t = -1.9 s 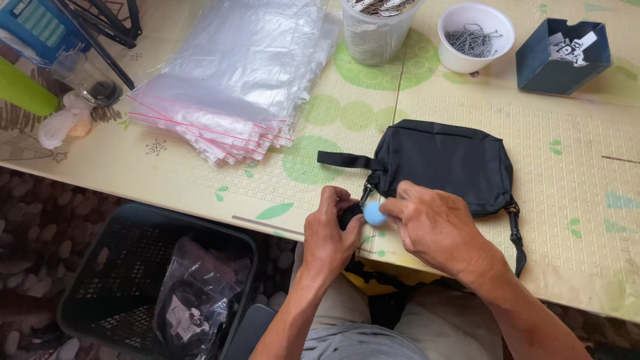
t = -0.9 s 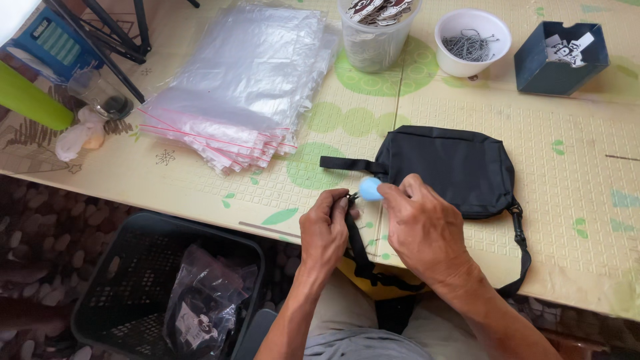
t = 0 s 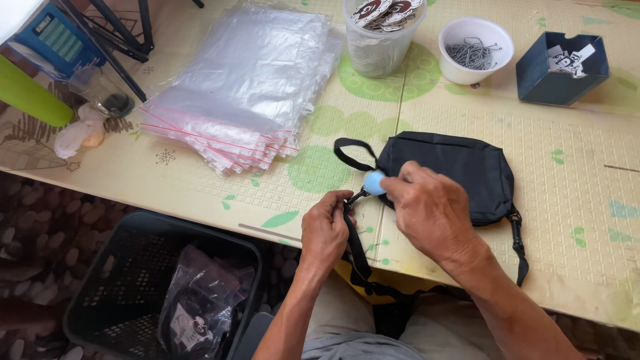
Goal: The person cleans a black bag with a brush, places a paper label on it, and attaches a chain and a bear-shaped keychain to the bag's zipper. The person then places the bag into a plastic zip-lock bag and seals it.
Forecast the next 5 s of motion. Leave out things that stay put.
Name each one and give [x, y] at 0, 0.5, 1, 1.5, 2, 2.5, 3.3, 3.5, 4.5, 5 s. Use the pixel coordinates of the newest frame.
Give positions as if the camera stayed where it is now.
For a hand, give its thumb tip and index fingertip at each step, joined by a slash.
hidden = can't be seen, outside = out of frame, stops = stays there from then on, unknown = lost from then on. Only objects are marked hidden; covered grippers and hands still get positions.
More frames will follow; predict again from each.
small light blue brush: [382, 185] [392, 185] [412, 189] [377, 179] [393, 195] [459, 158] [463, 151] [463, 151] [397, 155] [414, 129]
left hand: [337, 205]/[353, 196] [365, 181]/[362, 169] [373, 162]/[403, 166] [380, 161]/[401, 170] [381, 161]/[402, 167] [381, 207]/[367, 186] [399, 152]/[388, 141] [416, 155]/[417, 150] [449, 200]/[423, 165] [447, 197]/[422, 164]
right hand: [399, 187]/[386, 193] [401, 191]/[395, 191] [419, 199]/[410, 185] [391, 177]/[378, 175] [423, 200]/[394, 193] [470, 167]/[460, 149] [463, 163]/[465, 142] [463, 162]/[466, 139] [413, 153]/[395, 157] [428, 133]/[415, 130]

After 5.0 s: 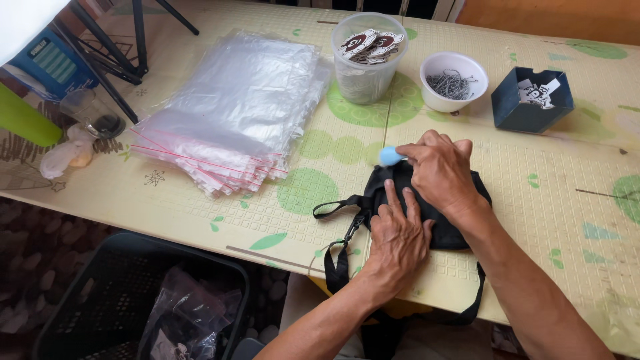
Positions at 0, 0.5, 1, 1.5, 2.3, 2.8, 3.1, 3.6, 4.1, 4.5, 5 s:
black shoulder bag with white printed patch: [425, 204] [426, 203] [428, 203] [426, 206] [421, 205] [425, 206] [444, 206] [492, 198] [432, 200] stops
small light blue brush: [398, 155] [413, 145] [496, 173] [537, 194] [506, 213] [483, 185] [560, 250] [624, 258] [524, 207] [519, 180] [531, 207]
left hand: [430, 221]/[406, 189] [431, 220]/[406, 189] [427, 204]/[395, 175] [499, 173]/[465, 181] [463, 183]/[460, 186] [467, 182]/[463, 186] [483, 182]/[478, 186] [450, 146]/[465, 136] [389, 169]/[387, 144] [380, 161]/[382, 137] [396, 169]/[383, 141]
right hand: [411, 159]/[398, 156] [422, 153]/[412, 146] [508, 181]/[494, 175] [543, 206]/[534, 185] [524, 231]/[504, 212] [492, 200]/[479, 181] [568, 268]/[556, 242] [616, 274]/[628, 254] [519, 213]/[510, 228] [517, 179]/[510, 192] [505, 239]/[529, 230]

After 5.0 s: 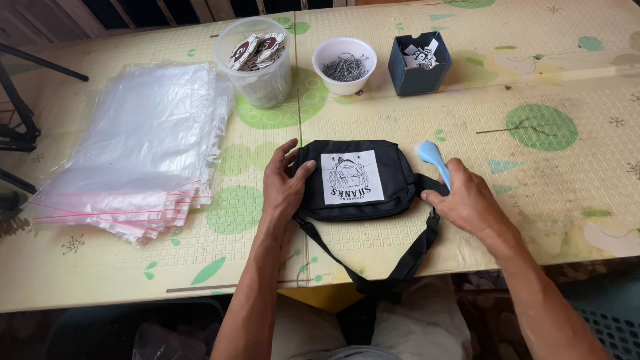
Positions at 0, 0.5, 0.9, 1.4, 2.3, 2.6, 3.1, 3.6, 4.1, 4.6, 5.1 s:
small light blue brush: [439, 163] [392, 182] [331, 148] [349, 216] [401, 133] [341, 193] [359, 167] [375, 164] [402, 186] [385, 198] [391, 204]
left hand: [312, 163]/[294, 139] [323, 213]/[291, 181] [322, 217]/[298, 186] [326, 223]/[301, 184] [334, 222]/[302, 186] [332, 221]/[302, 186] [335, 221]/[301, 187] stops
right hand: [425, 198]/[443, 184] [388, 193]/[405, 188] [336, 153]/[326, 143] [357, 210]/[335, 219] [415, 148]/[398, 131] [355, 193]/[338, 187] [366, 170]/[355, 167] [384, 165]/[373, 159] [416, 186]/[396, 187] [399, 199]/[381, 199] [406, 205]/[392, 207]

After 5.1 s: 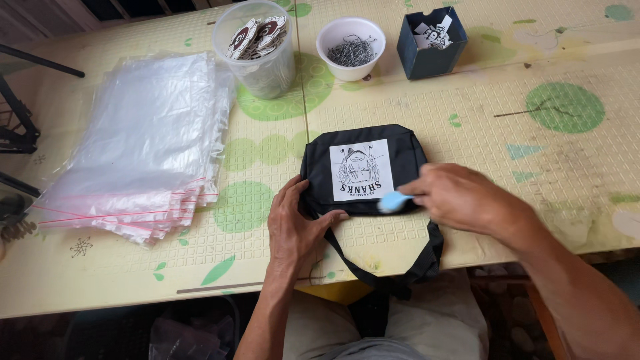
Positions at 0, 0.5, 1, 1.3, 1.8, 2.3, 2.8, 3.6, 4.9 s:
small light blue brush: [403, 197] [368, 206] [497, 191] [492, 197] [444, 174] [408, 148] [443, 224] [419, 196] [408, 216]
left hand: [348, 217]/[307, 181] [318, 227]/[305, 182] [316, 218]/[309, 184] [353, 212]/[325, 168] [412, 189]/[387, 181] [409, 192]/[392, 158] [397, 195]/[390, 174] [352, 168]/[332, 174] [353, 168]/[328, 176]
right hand: [420, 198]/[405, 199] [382, 217]/[365, 202] [510, 209]/[501, 186] [495, 217]/[498, 186] [449, 192]/[441, 173] [412, 163]/[406, 146] [455, 241]/[445, 214] [437, 225]/[424, 198] [415, 234]/[410, 206]

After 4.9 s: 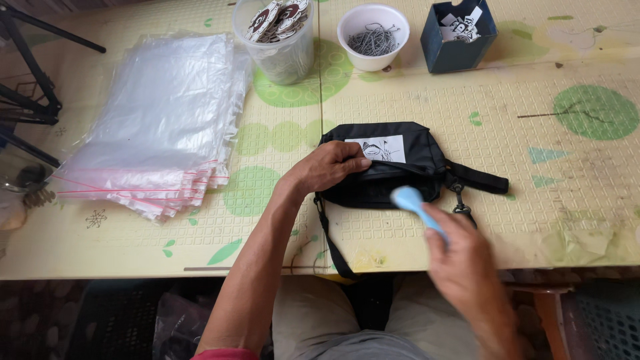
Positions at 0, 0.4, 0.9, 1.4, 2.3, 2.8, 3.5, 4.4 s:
small light blue brush: [422, 213] [355, 205] [532, 173] [569, 162] [532, 174] stops
left hand: [369, 161]/[343, 167] [369, 161]/[352, 171] [375, 161]/[357, 172] [370, 158]/[350, 170] [374, 146]/[366, 164] [375, 145]/[361, 165] [370, 145]/[363, 166] [388, 202]/[369, 185]
right hand: [429, 232]/[425, 203] [382, 241]/[359, 203] [547, 199]/[543, 168] [563, 174]/[578, 152] [319, 188]/[316, 191] [323, 186]/[323, 188] [330, 198]/[330, 191] [466, 225]/[484, 218]

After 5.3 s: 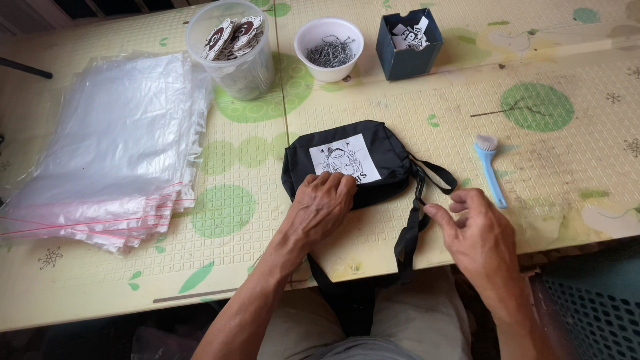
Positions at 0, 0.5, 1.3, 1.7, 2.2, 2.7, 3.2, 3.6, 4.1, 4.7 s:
left hand: [345, 185]/[344, 191] [346, 191]/[337, 192] [361, 187]/[349, 165] [360, 186]/[346, 168] [358, 180]/[344, 163] [368, 183]/[344, 160] [365, 178]/[354, 168] [371, 183]/[353, 167] [363, 181]/[359, 171] [382, 187]/[364, 174]
right hand: [428, 212]/[455, 200] [374, 194]/[368, 189] [386, 176]/[385, 158] [390, 173]/[390, 152] [384, 181]/[387, 152] [393, 178]/[387, 153] [392, 172]/[395, 149] [401, 175]/[391, 153] [396, 170]/[394, 151] [389, 181]/[396, 171]

